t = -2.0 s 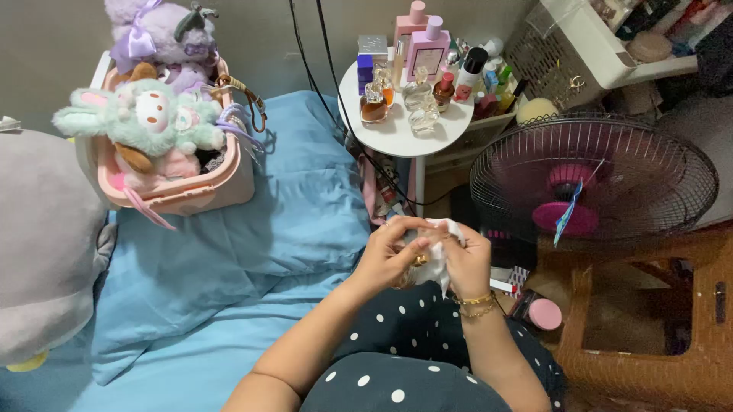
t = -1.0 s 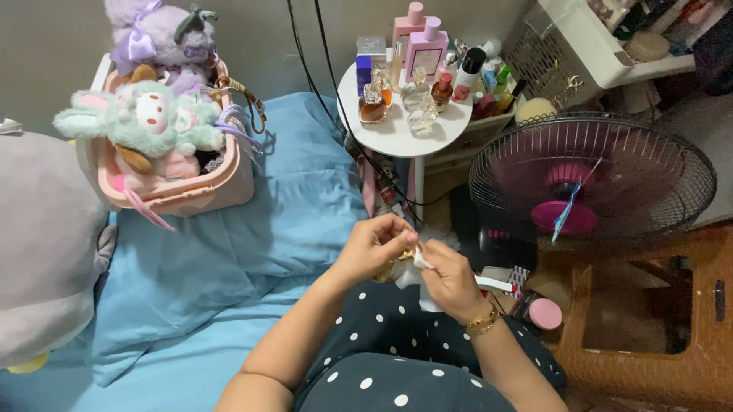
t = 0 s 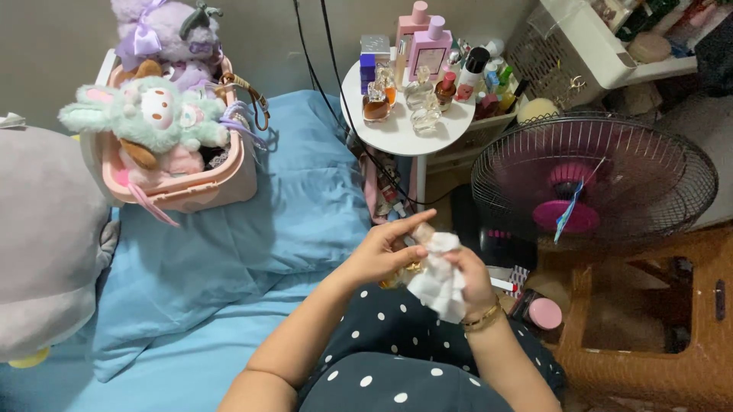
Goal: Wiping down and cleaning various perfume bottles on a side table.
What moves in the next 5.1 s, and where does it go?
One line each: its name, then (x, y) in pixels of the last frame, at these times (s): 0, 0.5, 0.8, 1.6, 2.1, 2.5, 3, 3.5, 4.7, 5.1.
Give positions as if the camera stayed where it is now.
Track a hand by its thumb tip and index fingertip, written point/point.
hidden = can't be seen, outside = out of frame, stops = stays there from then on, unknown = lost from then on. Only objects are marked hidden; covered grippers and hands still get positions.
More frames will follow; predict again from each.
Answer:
white cleaning wipe: (439, 278) (423, 284) (435, 299) (425, 276) (446, 275) (448, 296) (449, 296) (469, 297) (433, 310) (429, 306)
round golden perfume bottle: (399, 276) (395, 274) (395, 283) (406, 286) (396, 291) (403, 299) (402, 300) (400, 289) (429, 278) (428, 272)
small frosted square cap: (423, 233) (418, 245) (416, 252) (420, 248) (421, 251) (434, 257) (435, 257) (421, 242) (421, 248) (423, 240)
left hand: (423, 253)/(430, 219) (417, 241)/(413, 244) (412, 254)/(417, 246) (418, 252)/(416, 248) (415, 255)/(421, 247) (426, 267)/(436, 246) (420, 267)/(437, 245) (418, 255)/(420, 231) (416, 254)/(422, 233) (423, 257)/(427, 224)
right hand: (449, 255)/(431, 245) (434, 269)/(419, 268) (441, 273)/(421, 270) (430, 280)/(423, 249) (470, 271)/(462, 246) (467, 272)/(451, 257) (467, 269)/(452, 254) (503, 280)/(473, 288) (444, 265)/(431, 255) (448, 260)/(434, 247)

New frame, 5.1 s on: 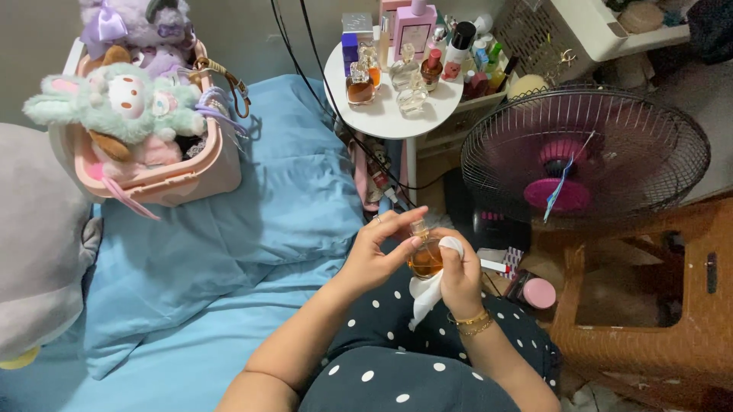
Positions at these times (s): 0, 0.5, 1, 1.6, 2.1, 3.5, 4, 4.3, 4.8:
white cleaning wipe: (426, 293) (425, 277) (435, 282) (445, 292) (451, 288) (440, 287) (435, 286) (435, 290) (436, 293)
round golden perfume bottle: (425, 259) (417, 230) (407, 211) (383, 108) (389, 86) (398, 92) stops
small frosted square cap: (419, 227) (421, 201) (408, 182) (385, 93) (397, 69) (403, 74) stops
clear faceted perfume cap: (368, 55) (368, 55) (368, 55) (368, 55) (368, 55) (368, 55) (368, 55) (367, 76) (366, 113)
left hand: (419, 244)/(423, 210) (417, 241)/(414, 204) (405, 221)/(401, 192) (382, 109)/(371, 93) (389, 92)/(384, 74) (393, 99)/(385, 75) (376, 73)/(349, 44) (380, 75)/(370, 56) (381, 65)/(374, 55)
right hand: (445, 246)/(430, 233) (444, 239)/(436, 212) (444, 239)/(434, 218) (443, 253)/(431, 242) (448, 250)/(437, 241) (438, 254)/(427, 243) (432, 254)/(422, 246) stops

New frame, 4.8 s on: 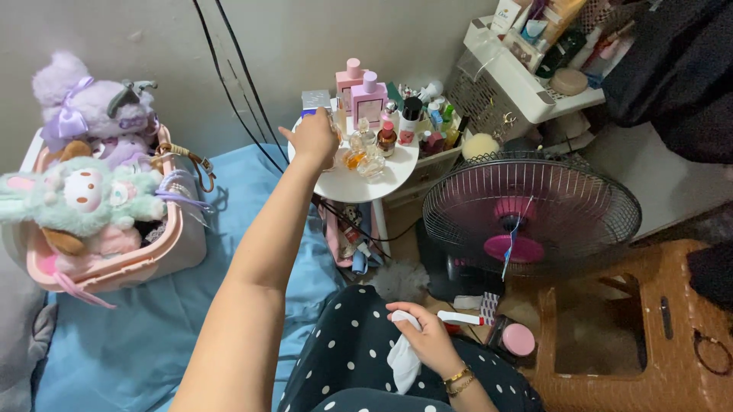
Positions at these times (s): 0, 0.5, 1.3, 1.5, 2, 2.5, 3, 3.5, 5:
white cleaning wipe: (403, 357) (404, 351) (418, 305) (423, 304) (408, 330) (385, 339) (388, 343) (387, 349) (405, 327)
orange perfume bottle: (333, 133) (313, 247) (363, 321) (366, 325) (371, 323) (377, 300) (389, 303) (398, 304) (423, 294)
clear faceted perfume cap: (316, 184) (314, 226) (361, 286) (363, 289) (374, 290) (366, 268) (394, 266) (410, 265) (442, 271)
dark amber perfume bottle: (328, 161) (328, 161) (328, 161) (328, 161) (328, 161) (328, 161) (328, 161) (328, 161) (321, 142)
left hand: (331, 130)/(324, 121) (293, 223)/(302, 217) (345, 328)/(367, 267) (342, 325)/(368, 271) (349, 325)/(375, 271) (366, 310)/(367, 274) (369, 329)/(366, 277) (372, 341)/(368, 281) (324, 160)/(304, 118)
right hand: (396, 319)/(388, 308) (414, 306)/(406, 322) (460, 288)/(412, 280) (468, 288)/(420, 277) (427, 311)/(404, 304) (401, 319)/(399, 305) (411, 328)/(413, 301) (416, 331)/(414, 301) (427, 319)/(432, 291)

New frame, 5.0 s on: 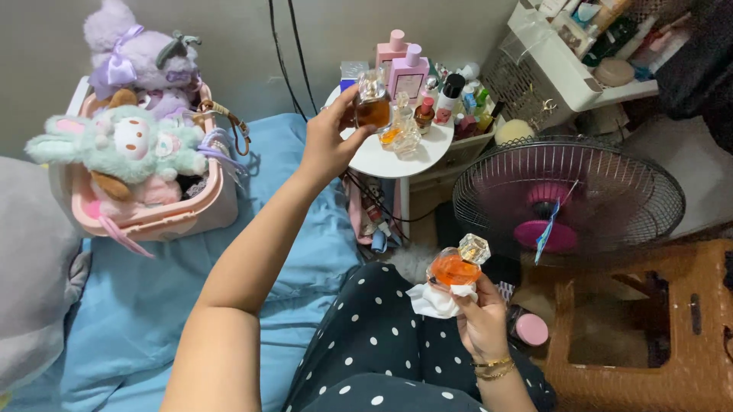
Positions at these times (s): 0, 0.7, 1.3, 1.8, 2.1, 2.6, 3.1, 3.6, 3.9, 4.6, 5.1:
white cleaning wipe: (434, 300) (428, 312) (426, 321) (423, 325) (422, 327) (421, 325) (424, 321) (424, 320) (425, 319) (426, 313) (428, 307)
orange perfume bottle: (454, 270) (446, 279) (443, 287) (440, 291) (439, 291) (437, 290) (439, 284) (440, 282) (440, 281) (443, 277) (444, 275)
clear faceted perfume cap: (474, 248) (463, 255) (461, 262) (457, 264) (454, 265) (452, 262) (454, 257) (455, 256) (453, 255) (458, 252) (460, 248)
dark amber perfume bottle: (371, 110) (400, 184) (417, 249) (410, 274) (404, 256) (401, 228) (391, 244) (386, 244) (388, 247) (392, 247) (356, 157)
left hand: (372, 129)/(359, 84) (396, 203)/(375, 127) (397, 267)/(387, 164) (389, 273)/(387, 182) (377, 250)/(388, 180) (384, 225)/(387, 203) (400, 251)/(406, 235) (395, 249)/(405, 233) (399, 252)/(405, 235) (382, 239)/(386, 213) (349, 156)/(346, 141)
right hand: (457, 293)/(463, 267) (451, 302)/(456, 276) (450, 311)/(455, 284) (446, 315)/(452, 287) (444, 317)/(448, 289) (443, 313)/(445, 288) (441, 308)/(445, 283) (443, 307)/(446, 283) (443, 307)/(446, 283) (446, 301)/(447, 280) (451, 298)/(454, 278)

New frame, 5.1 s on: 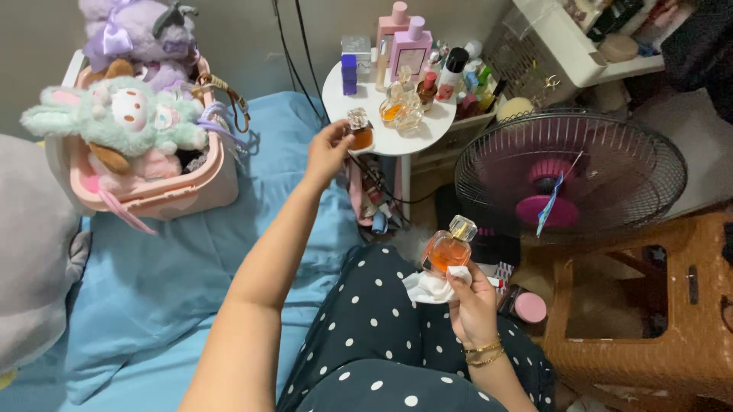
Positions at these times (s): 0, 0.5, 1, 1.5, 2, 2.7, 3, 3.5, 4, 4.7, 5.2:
white cleaning wipe: (431, 286) (436, 284) (422, 277) (437, 242) (423, 253) (475, 258) (476, 253) (477, 259) (454, 277) (455, 300) hidden
orange perfume bottle: (447, 254) (451, 250) (436, 242) (420, 258) (418, 252) (428, 258) (430, 253) (434, 251) (440, 257) (432, 283) hidden
clear faceted perfume cap: (463, 228) (466, 227) (448, 217) (443, 219) (438, 222) (442, 238) (441, 233) (445, 228) (447, 236) (345, 187) (397, 237)
dark amber perfume bottle: (360, 136) (360, 109) stops
left hand: (352, 137)/(349, 122) (354, 112)/(348, 92) (412, 253)/(420, 231) (410, 254)/(427, 250) (404, 249)/(417, 238) (408, 259)/(423, 241) (407, 252)/(426, 236) (411, 250)/(428, 235) (414, 256)/(427, 236) (340, 182)/(351, 172) (391, 231)/(402, 221)
right hand: (453, 276)/(456, 257) (455, 273)/(458, 255) (440, 266)/(442, 241) (452, 256)/(467, 221) (411, 286)/(412, 250) (496, 253)/(463, 226) (502, 249)/(467, 222) (498, 254)/(462, 227) (430, 275)/(453, 239) (426, 294)/(439, 262) unknown

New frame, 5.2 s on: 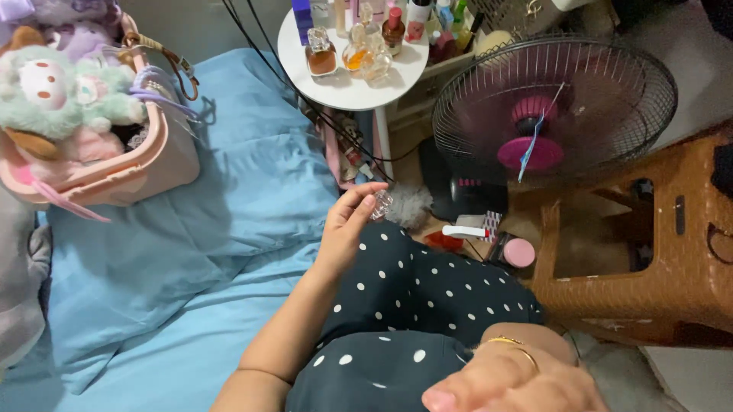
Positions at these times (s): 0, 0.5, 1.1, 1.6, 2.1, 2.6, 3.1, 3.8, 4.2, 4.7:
white cleaning wipe: hidden hidden (448, 260) (446, 256) (464, 237) (467, 245) (465, 242) (416, 226) (425, 229) (412, 233)
orange perfume bottle: hidden hidden (417, 255) (417, 257) (421, 231) (421, 233) (422, 232) (396, 229) (396, 230) (384, 230)
clear faceted perfume cap: (379, 205) (392, 218) (389, 215) (406, 223) (420, 200) (425, 200) (426, 200) (399, 200) (402, 201) (384, 198)
left hand: (372, 199)/(384, 188) (385, 217)/(394, 196) (377, 225)/(385, 197) (405, 236)/(410, 213) (410, 247)/(409, 212) (409, 245)/(414, 216) (413, 249)/(413, 213) (393, 240)/(391, 205) (382, 227)/(389, 207) (360, 204)/(403, 216)

